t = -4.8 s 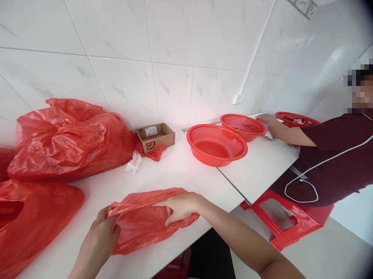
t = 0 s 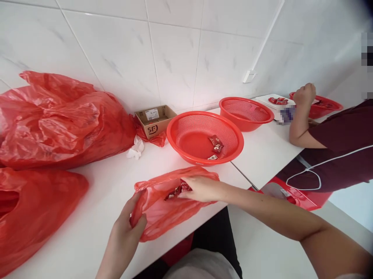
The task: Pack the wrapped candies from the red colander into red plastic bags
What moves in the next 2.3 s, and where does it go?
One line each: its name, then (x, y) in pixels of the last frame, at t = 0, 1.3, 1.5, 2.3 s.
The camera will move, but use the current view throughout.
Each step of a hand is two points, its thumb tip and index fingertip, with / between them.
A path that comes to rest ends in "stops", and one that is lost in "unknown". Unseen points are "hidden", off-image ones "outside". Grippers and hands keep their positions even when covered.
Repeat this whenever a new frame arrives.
small bunch of red wrapped candies: (216, 146) (210, 153) (199, 142) (157, 211)
right hand: (179, 198)/(175, 189) (208, 164)/(205, 158) (195, 148)/(194, 144) (212, 158)/(208, 146)

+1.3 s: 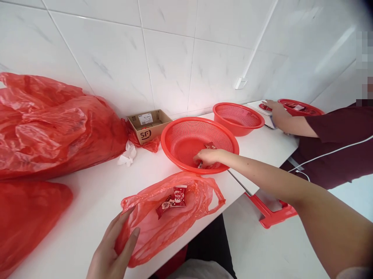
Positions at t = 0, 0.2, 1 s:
small bunch of red wrapped candies: (205, 158) (193, 148) (149, 223)
left hand: (137, 225)/(134, 209) (137, 225)/(133, 207) (134, 224)/(134, 201)
right hand: (203, 169)/(200, 164) (189, 155)/(188, 150) (207, 164)/(203, 151)

